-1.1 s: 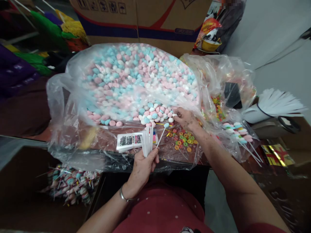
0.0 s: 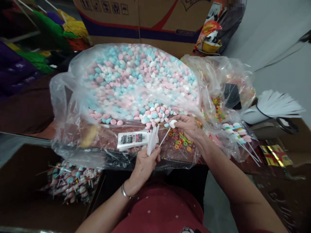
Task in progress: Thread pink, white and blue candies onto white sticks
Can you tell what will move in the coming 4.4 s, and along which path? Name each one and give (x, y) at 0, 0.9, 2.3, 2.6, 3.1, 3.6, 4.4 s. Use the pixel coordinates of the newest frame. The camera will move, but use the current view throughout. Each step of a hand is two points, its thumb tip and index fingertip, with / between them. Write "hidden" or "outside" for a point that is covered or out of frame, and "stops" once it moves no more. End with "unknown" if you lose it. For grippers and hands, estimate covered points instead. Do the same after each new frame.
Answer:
white candy: (173, 124) (170, 129) (160, 142) stops
left hand: (161, 147)/(160, 150) (161, 148)/(160, 151) (159, 148)/(157, 159) stops
right hand: (172, 123)/(171, 121) (171, 130)/(165, 123) (183, 124)/(183, 126) (184, 125)/(182, 128) (182, 133)/(179, 135) (184, 127)/(181, 129) (181, 133)/(178, 135)

